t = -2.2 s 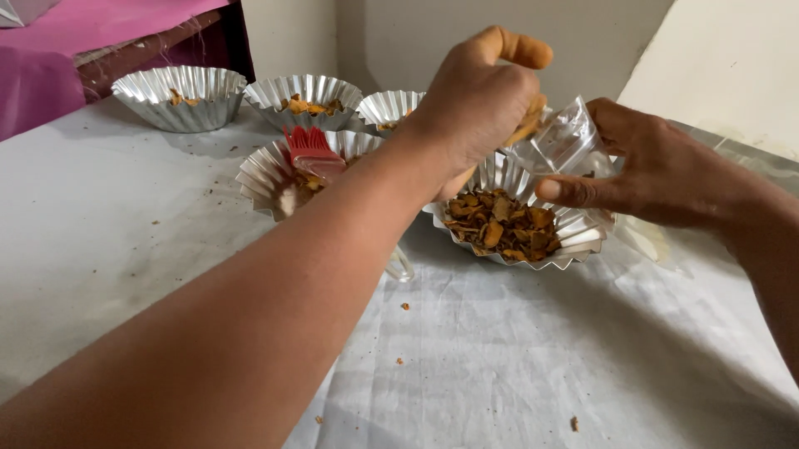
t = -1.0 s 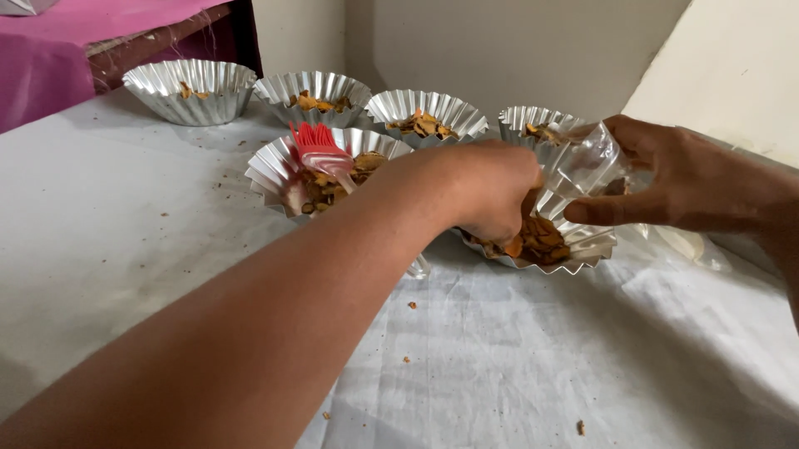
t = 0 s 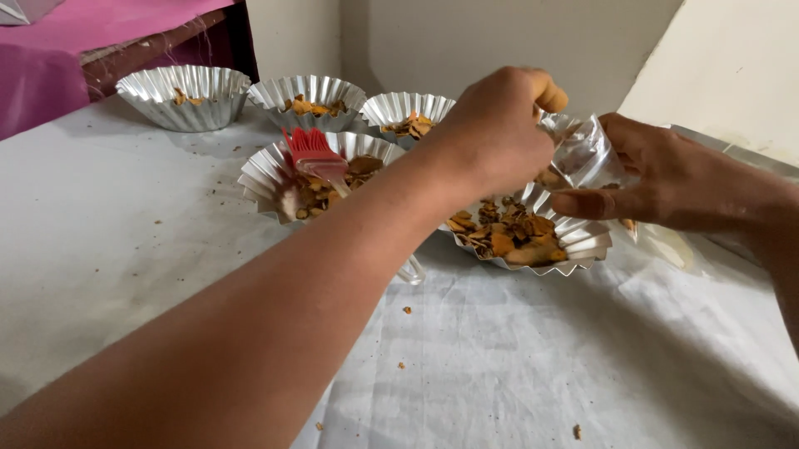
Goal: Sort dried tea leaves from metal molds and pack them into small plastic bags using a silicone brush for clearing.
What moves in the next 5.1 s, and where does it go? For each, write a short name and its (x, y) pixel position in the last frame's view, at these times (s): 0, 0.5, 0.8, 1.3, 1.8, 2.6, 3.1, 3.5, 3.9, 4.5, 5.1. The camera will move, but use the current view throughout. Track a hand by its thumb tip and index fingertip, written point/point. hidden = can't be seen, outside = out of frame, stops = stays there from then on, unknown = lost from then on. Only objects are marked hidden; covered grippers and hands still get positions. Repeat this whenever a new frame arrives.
clear plastic bag: (595, 172) (602, 165) (596, 170) (588, 169) (572, 163) (575, 148) (575, 154) (578, 152) (576, 154) (571, 158) (518, 146)
bunch of dried orange-brown pieces: (556, 135) (540, 250) (525, 246) (519, 123) (534, 156) (533, 147) (541, 154) (540, 152) (541, 158) (552, 172) (500, 150)
left hand: (524, 147)/(555, 104) (532, 273)/(524, 263) (505, 251)/(506, 242) (500, 139)/(503, 127) (548, 120)/(509, 127) (495, 91)/(510, 74) (476, 218)/(479, 218) (495, 231)/(498, 239) (481, 228)/(489, 230) (504, 135)/(513, 126) (481, 118)/(506, 121)
right hand: (569, 208)/(579, 164) (580, 200)/(590, 168) (574, 212)/(579, 171) (564, 215)/(575, 161) (542, 219)/(559, 163) (544, 195)/(570, 144) (544, 197)/(574, 156) (551, 196)/(574, 146) (551, 202)/(575, 152) (539, 213)/(558, 149) (481, 197)/(510, 145)

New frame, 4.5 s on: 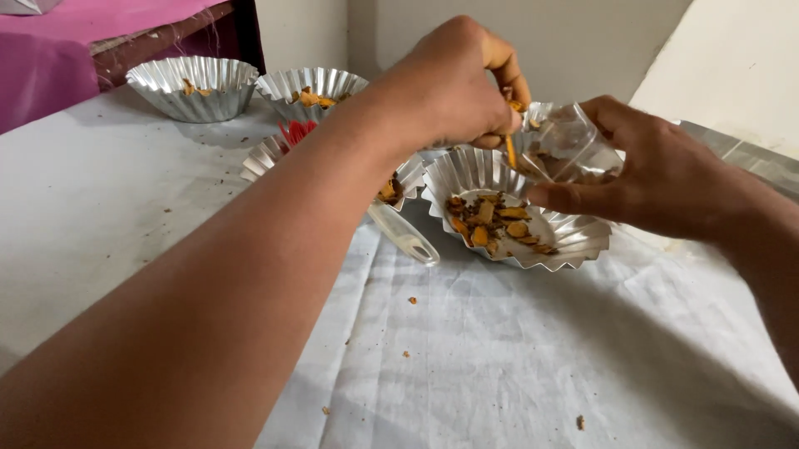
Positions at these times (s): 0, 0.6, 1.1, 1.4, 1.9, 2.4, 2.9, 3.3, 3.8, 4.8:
clear plastic bag: (574, 152) (521, 139) (574, 121) (572, 128) (589, 119) (589, 115) (592, 112) (596, 113) (591, 114) (577, 120)
bunch of dried orange-brown pieces: (556, 166) (503, 143) (532, 111) hidden hidden hidden hidden hidden hidden hidden
left hand: (508, 128)/(517, 119) (485, 111)/(510, 114) outside/(545, 51) (595, 5)/(573, 160) (467, 144)/(481, 146) (502, 232)/(492, 214) (483, 201)/(473, 219) (496, 201)/(489, 216) (468, 197)/(455, 213) (484, 252)/(483, 237)
right hand: (542, 207)/(562, 143) (484, 189)/(514, 139) (521, 146)/(562, 77) (513, 165)/(545, 113) (542, 134)/(582, 82) (546, 127)/(581, 67) (551, 125)/(586, 64) (551, 127)/(584, 67) (547, 131)/(583, 67) (538, 153)/(564, 76)

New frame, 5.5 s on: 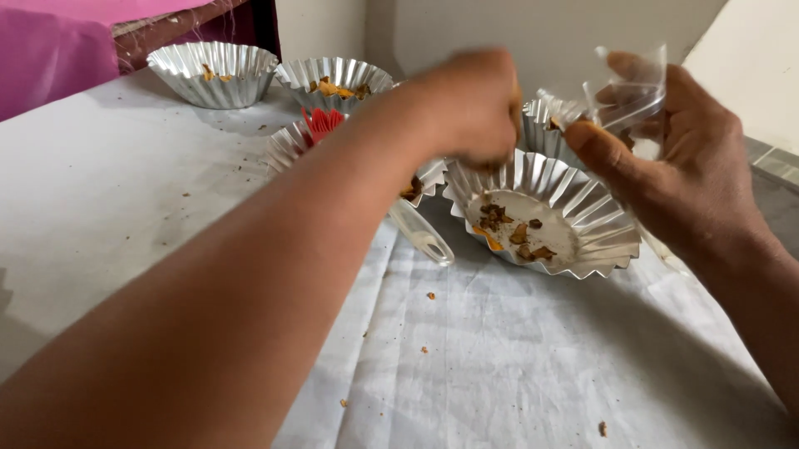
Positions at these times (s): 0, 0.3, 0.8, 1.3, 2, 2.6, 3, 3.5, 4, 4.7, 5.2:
clear plastic bag: (615, 112) (599, 124) (612, 128) (642, 106) (644, 113) (641, 109) (634, 113) (634, 113) (616, 118) (627, 117) (619, 117)
left hand: (493, 145)/(499, 148) (536, 61)/(535, 78) (587, 61)/(600, 77) outside/(556, 48) (511, 208)/(521, 192) (515, 223)/(518, 228) (513, 248)/(519, 223) (513, 213)/(523, 215) (592, 64)/(594, 63) (539, 42)/(529, 75) (499, 244)/(507, 230)
right hand: (573, 149)/(605, 67) (551, 168)/(597, 78) (550, 160)/(591, 87) (604, 110)/(638, 42) (608, 117)/(644, 42) (603, 118)/(640, 48) (597, 126)/(635, 50) (597, 130)/(633, 53) (571, 153)/(613, 57) (575, 137)/(627, 43) (575, 138)/(621, 51)

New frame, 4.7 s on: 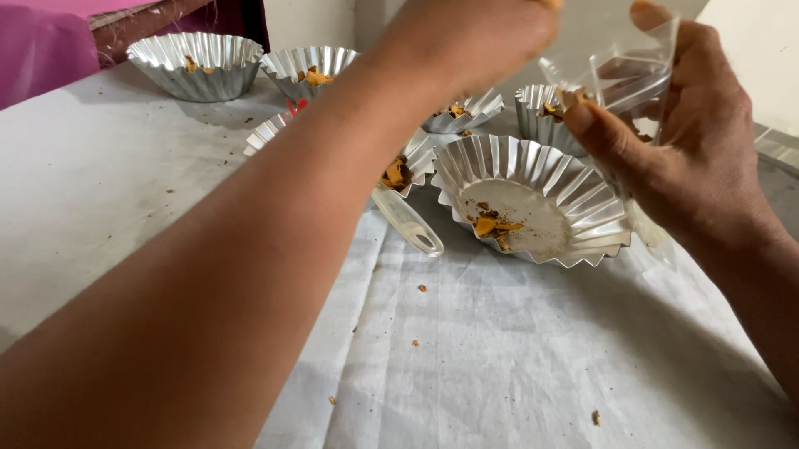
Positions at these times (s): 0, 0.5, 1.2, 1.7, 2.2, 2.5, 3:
clear plastic bag: (624, 102) (615, 102) (598, 107) (607, 115) (624, 101) (619, 104) (619, 105)
left hand: (532, 25)/(522, 61) (494, 236)/(503, 222) (481, 130)/(498, 124) (488, 154)/(504, 143) (515, 218)/(522, 213) (512, 225)/(533, 212) (552, 92)/(548, 78)
right hand: (570, 124)/(623, 25) (570, 126)/(618, 33) (551, 161)/(606, 27) (554, 163)/(596, 28) (575, 118)/(640, 22) (570, 124)/(639, 22) (567, 140)/(631, 20)

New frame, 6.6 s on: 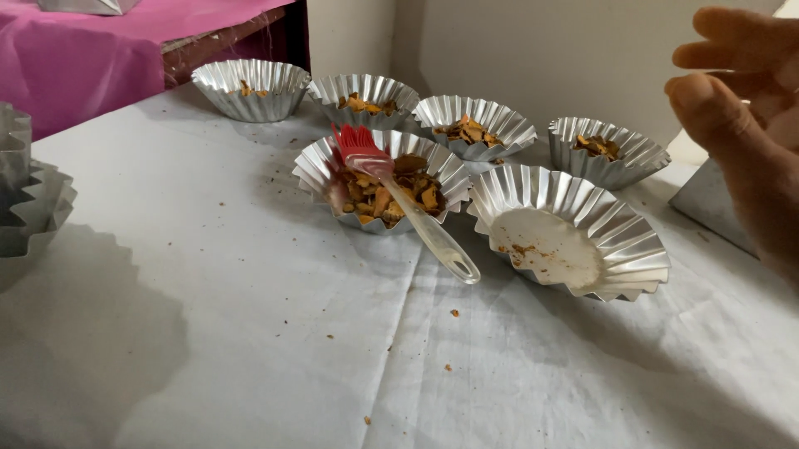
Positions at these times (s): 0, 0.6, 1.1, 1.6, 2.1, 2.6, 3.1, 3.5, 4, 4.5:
red silicone brush with clear handle: (393, 190) (393, 190) (393, 190) (391, 206) (342, 99) (331, 100) (378, 119) (388, 109) (470, 97) (418, 79)
fluted metal mold: (568, 233) (568, 233) (568, 233) (568, 233) (568, 233) (568, 233) (621, 273) (601, 281) stops
fluted metal mold: (381, 182) (381, 182) (381, 182) (381, 182) (381, 182) (385, 193) (439, 211) stops
long dried orange slice: hidden hidden hidden hidden hidden hidden (469, 214) (489, 168) (492, 162) (477, 139)
right hand: (695, 93)/(716, 21) (688, 98)/(713, 34) (636, 133)/(656, 89) (619, 180)/(618, 155) (609, 198)/(604, 173) (460, 196)/(434, 195) (487, 206)/(480, 204) (505, 156)/(492, 167) (532, 126)/(517, 126) (502, 153)/(487, 151)

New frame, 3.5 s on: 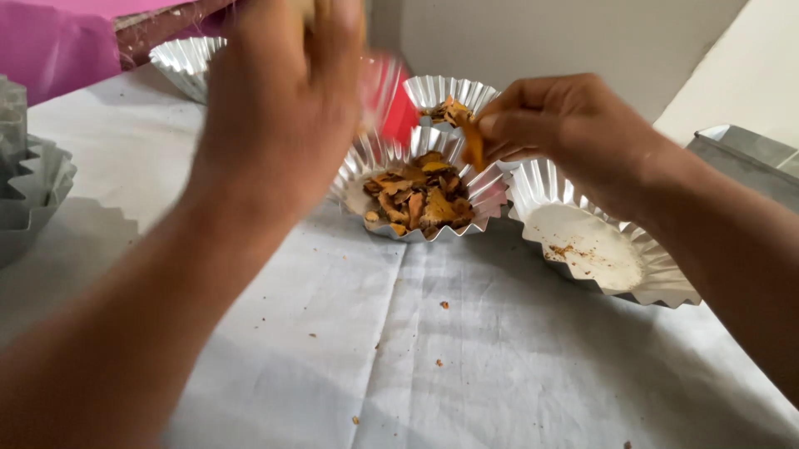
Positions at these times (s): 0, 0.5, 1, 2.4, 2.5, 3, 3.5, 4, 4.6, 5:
red silicone brush with clear handle: (368, 77) (453, 64) (399, 44) (418, 131) (401, 116) (387, 105) (372, 91) (385, 83) (372, 71) (377, 81)
long dried orange slice: (473, 141) (476, 134) (460, 110) (585, 235) stops
broad dried orange slice: hidden hidden hidden (459, 143) (450, 151) (582, 265) stops
round dried orange slice: hidden hidden hidden (415, 206) (415, 206) (415, 206) (413, 208) (457, 120) (558, 214) (623, 261)
left hand: (362, 4)/(351, 47) outside/(412, 51) (369, 0)/(408, 56) (392, 9)/(411, 75) (367, 23)/(388, 70) (359, 16)/(378, 55) outside/(339, 51) outside/(342, 19) outside/(345, 58) outside/(339, 69)
right hand: (489, 131)/(476, 142) (515, 97)/(501, 99) (485, 127)/(471, 125) (482, 130)/(472, 134) (477, 139)/(472, 139) (557, 160)/(567, 159) (423, 215)/(418, 205) (468, 117)/(459, 128) (552, 150)/(544, 159) (455, 187)/(445, 179)

